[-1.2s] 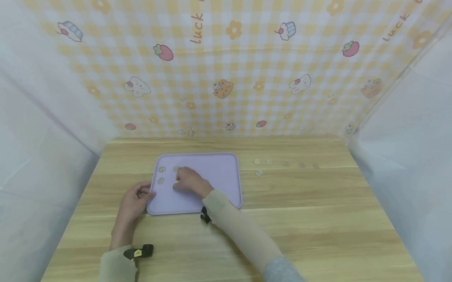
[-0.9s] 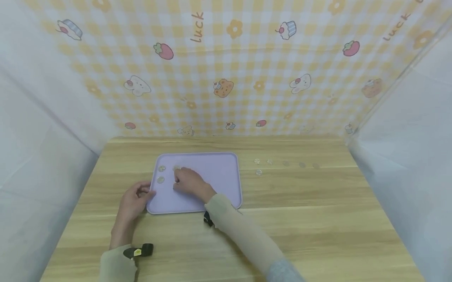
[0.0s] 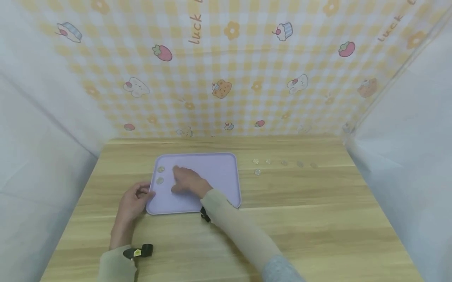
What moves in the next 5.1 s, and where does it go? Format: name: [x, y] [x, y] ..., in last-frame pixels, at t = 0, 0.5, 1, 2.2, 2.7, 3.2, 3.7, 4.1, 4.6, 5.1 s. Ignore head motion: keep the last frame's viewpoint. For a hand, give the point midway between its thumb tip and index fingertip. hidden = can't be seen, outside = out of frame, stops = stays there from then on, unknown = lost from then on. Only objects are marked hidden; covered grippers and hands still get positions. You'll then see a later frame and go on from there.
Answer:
silver coin: hidden hidden [177, 183] [179, 182] hidden hidden hidden hidden [200, 173] [222, 171]
right hand: [172, 187] [173, 189] [174, 186] [174, 184] [180, 180] [182, 180] [188, 184] [187, 183] [195, 176] [219, 173]

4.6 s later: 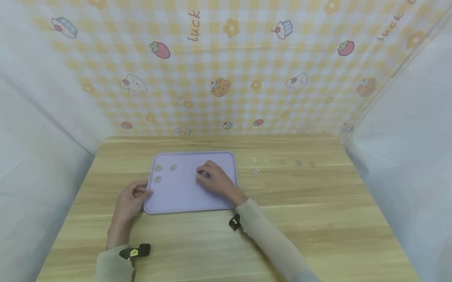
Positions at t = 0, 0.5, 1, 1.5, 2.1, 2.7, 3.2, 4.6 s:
silver coin: [198, 172] [221, 171] [255, 170] [269, 172] stops
right hand: [193, 175] [217, 172] [253, 172] [267, 173] [266, 172] [266, 172] [266, 170] [170, 174]

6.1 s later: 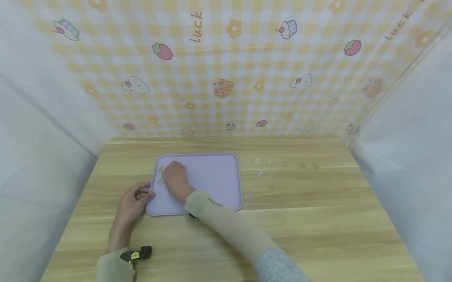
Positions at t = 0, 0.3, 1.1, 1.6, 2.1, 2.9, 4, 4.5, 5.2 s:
silver coin: hidden hidden hidden hidden hidden hidden hidden [184, 170] [200, 163]
right hand: [168, 175] [168, 177] [175, 173] [174, 174] [176, 168] [183, 168] [185, 166] [180, 173] [196, 165]

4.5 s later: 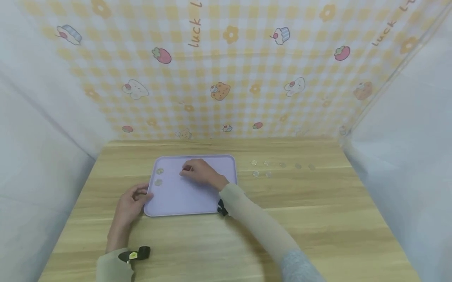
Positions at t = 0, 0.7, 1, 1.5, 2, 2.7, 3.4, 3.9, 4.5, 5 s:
silver coin: [182, 171] [198, 163] [212, 167] [269, 175] [282, 178] stops
right hand: [178, 173] [195, 166] [210, 168] [267, 176] [281, 177] [282, 175] [287, 172] [279, 171] [208, 182] [172, 195]

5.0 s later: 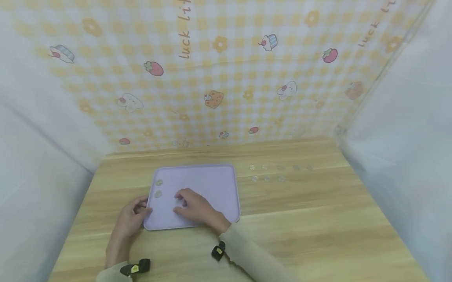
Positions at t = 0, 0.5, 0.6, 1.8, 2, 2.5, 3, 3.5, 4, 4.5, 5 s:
silver coin: [159, 183] [159, 183] [159, 183] hidden hidden hidden hidden [178, 174] [197, 182] [234, 177] [287, 175]
right hand: [170, 203] [159, 185] [158, 185] [156, 185] [156, 188] [158, 191] [165, 188] [175, 176] [194, 184] [232, 179] [285, 175]

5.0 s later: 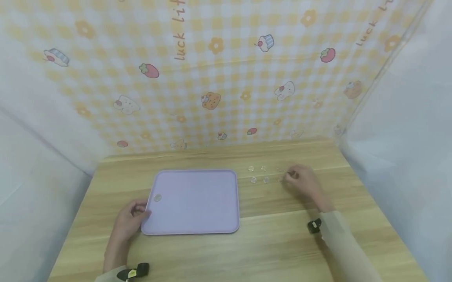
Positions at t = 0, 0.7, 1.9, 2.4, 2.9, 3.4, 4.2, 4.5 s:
silver coin: [285, 177] [295, 181] hidden [297, 180] stops
right hand: [283, 176] [295, 182] [288, 174] [248, 182] [191, 188] [165, 196] [155, 197] [154, 200]

